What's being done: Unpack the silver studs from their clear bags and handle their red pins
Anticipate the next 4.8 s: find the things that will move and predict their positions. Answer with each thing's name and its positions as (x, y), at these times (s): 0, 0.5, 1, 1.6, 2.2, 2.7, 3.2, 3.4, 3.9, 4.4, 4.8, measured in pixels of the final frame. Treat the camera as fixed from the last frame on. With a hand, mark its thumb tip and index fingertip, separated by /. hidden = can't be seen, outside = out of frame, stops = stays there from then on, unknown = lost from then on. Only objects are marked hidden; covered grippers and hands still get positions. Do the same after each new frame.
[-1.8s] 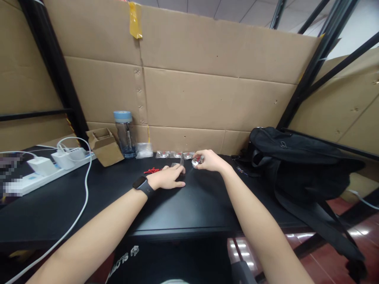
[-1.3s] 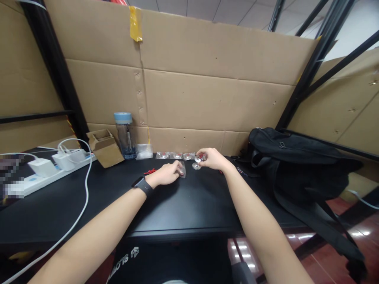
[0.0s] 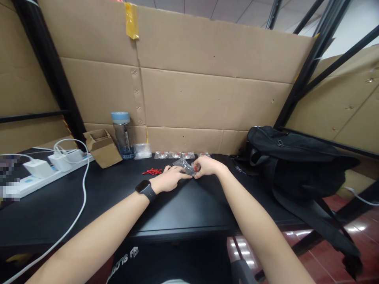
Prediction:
clear plastic bag: (187, 166) (184, 167) (183, 168) (184, 171) (181, 171) (180, 166) (181, 169) (182, 170) (181, 167) (200, 152) (198, 157)
silver stud with red pin: (196, 167) (193, 167) (188, 165) (185, 169) (181, 173) (180, 168) (181, 171) (182, 171) (181, 168) (201, 152) (198, 157)
left hand: (175, 179)/(193, 178) (173, 180)/(192, 179) (169, 179)/(189, 180) (164, 178)/(185, 180) (173, 176)/(180, 167) (174, 168)/(172, 168) (175, 169)/(177, 166) (179, 170)/(177, 171) (176, 170)/(175, 169) (174, 164)/(173, 162) (161, 160)/(161, 160)
right hand: (197, 178)/(197, 173) (194, 177)/(192, 172) (188, 173)/(189, 167) (188, 170)/(188, 165) (189, 166)/(185, 163) (187, 167)/(187, 168) (188, 170)/(184, 167) (188, 177)/(182, 171) (184, 167)/(187, 173) (203, 152)/(203, 155) (203, 156)/(204, 158)

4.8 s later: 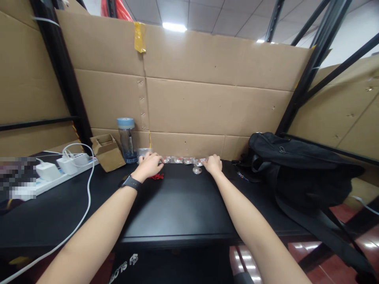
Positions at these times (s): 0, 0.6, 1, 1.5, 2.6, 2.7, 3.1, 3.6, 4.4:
silver stud: (197, 170) (197, 169) (198, 167) (187, 162) (183, 162) (184, 161) (184, 160) (184, 161) (182, 162)
red pin: hidden (162, 178) (168, 166) (178, 164) hidden hidden (180, 162) stops
left hand: (163, 165)/(163, 164) (164, 176)/(162, 176) (171, 168)/(171, 170) (177, 166)/(177, 162) (178, 161)/(179, 161) (179, 162)/(179, 162) (182, 164)/(181, 165) (181, 162)/(181, 164) (179, 162)/(178, 164)
right hand: (204, 161)/(206, 163) (197, 174)/(195, 169) (198, 174)/(196, 169) (187, 169)/(187, 160) (183, 169)/(183, 156) (184, 169)/(184, 156) (184, 169)/(184, 156) (184, 169)/(184, 156) (182, 164)/(181, 165)

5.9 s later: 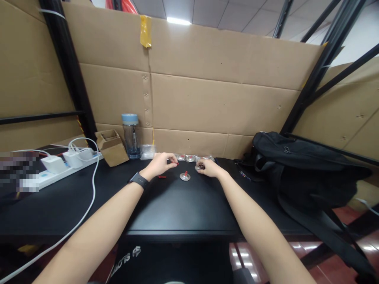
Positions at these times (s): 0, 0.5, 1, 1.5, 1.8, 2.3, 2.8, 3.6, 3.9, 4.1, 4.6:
silver stud: (200, 168) (190, 158) (187, 158) (186, 159) (186, 158) (187, 160) (190, 160) (195, 175) stops
red pin: (175, 163) (180, 160) (180, 159) (181, 159) (182, 159) (184, 161) (188, 155) (196, 172) stops
left hand: (178, 165)/(177, 163) (180, 161)/(180, 161) (181, 158)/(181, 160) (181, 158)/(181, 160) (182, 159)/(182, 161) (183, 160)/(182, 162) (182, 174)/(183, 170) (149, 159)/(152, 157) (152, 161)/(153, 158) (151, 160)/(153, 159) (152, 158)/(151, 161)
right hand: (199, 171)/(197, 167) (194, 164)/(194, 155) (182, 164)/(184, 155) (182, 165)/(185, 156) (184, 163)/(186, 159) (185, 160)/(185, 163) (190, 160)/(190, 162) (198, 168)/(195, 164) stops

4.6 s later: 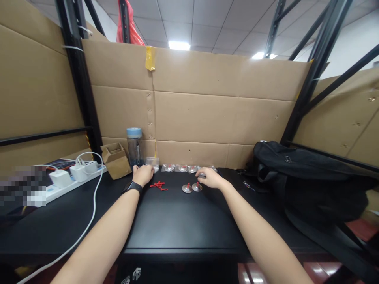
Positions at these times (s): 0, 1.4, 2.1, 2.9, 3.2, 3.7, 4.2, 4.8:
silver stud: (187, 189) (187, 189) hidden hidden hidden hidden hidden (200, 179)
silver stud: (197, 187) (197, 187) (197, 166) (186, 171) (186, 174) (186, 172) (186, 176) (188, 184)
clear plastic bag: (152, 163) (190, 176) (188, 174) (184, 176) (185, 177) (185, 175) (185, 177) (189, 184)
red pin: (198, 184) hidden (199, 165) hidden hidden hidden hidden hidden
left hand: (154, 170)/(153, 173) (187, 183)/(185, 186) (182, 174)/(182, 176) (181, 169)/(182, 171) (182, 170)/(182, 172) (182, 171)/(182, 173) (176, 178)/(182, 176) (183, 186)/(186, 183)
right hand: (200, 179)/(196, 177) (202, 186)/(201, 189) (199, 167)/(198, 168) (188, 170)/(189, 172) (186, 171)/(187, 168) (184, 177)/(184, 167) (190, 181)/(188, 170) (200, 190)/(196, 180)

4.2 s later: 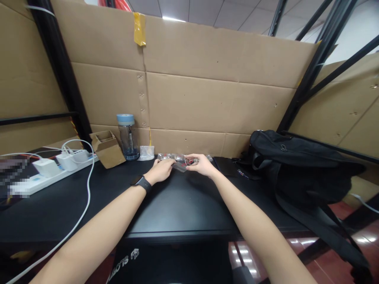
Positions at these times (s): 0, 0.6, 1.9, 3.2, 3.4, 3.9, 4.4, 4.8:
silver stud: hidden (196, 167) (189, 173) (183, 175) (184, 171) stops
silver stud: (182, 164) (184, 172) hidden hidden hidden hidden hidden hidden
clear plastic bag: (181, 166) (185, 172) (185, 173) (180, 175) (180, 173) (182, 173) (180, 172) (183, 167)
left hand: (172, 166)/(177, 164) (179, 175)/(182, 171) (183, 173)/(181, 173) (182, 180)/(183, 171) (182, 181)/(184, 171) (181, 181)/(183, 166) (181, 182)/(181, 167) (178, 169)/(181, 165)
right hand: (186, 169)/(184, 158) (195, 178)/(192, 169) (188, 178)/(192, 174) (186, 181)/(186, 178) (184, 178)/(188, 173) (183, 171)/(188, 164) (184, 169)/(186, 167) (183, 169)/(184, 164)

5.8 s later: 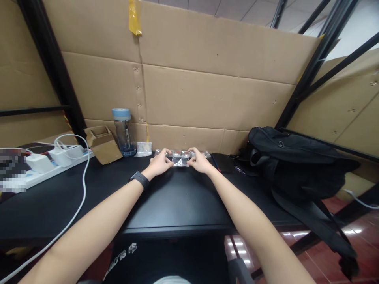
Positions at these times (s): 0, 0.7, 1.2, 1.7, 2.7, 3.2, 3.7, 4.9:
silver stud: (180, 161) (186, 152) (190, 146) (184, 155) hidden hidden hidden hidden
silver stud: hidden hidden (190, 146) (184, 155) hidden hidden hidden hidden
clear plastic bag: (180, 159) (178, 163) (189, 145) (183, 155) (183, 157) hidden hidden hidden
silver stud: hidden hidden (196, 164) (196, 164) (197, 167) (182, 155) (180, 156) (183, 168)
red pin: hidden hidden hidden hidden (172, 168) (176, 156) (176, 157) (184, 164)
left hand: (173, 163)/(172, 156) (174, 167)/(173, 165) (166, 155)/(166, 155) (159, 157)/(159, 158) (173, 168)/(172, 169) (176, 156)/(176, 157) (176, 157)/(176, 159) (155, 155)/(156, 154)
right hand: (188, 163)/(186, 154) (183, 163)/(180, 163) (192, 150)/(192, 145) (189, 154)/(188, 151) (197, 173)/(194, 165) (180, 162)/(181, 152) (178, 162)/(180, 154) (186, 163)/(186, 165)

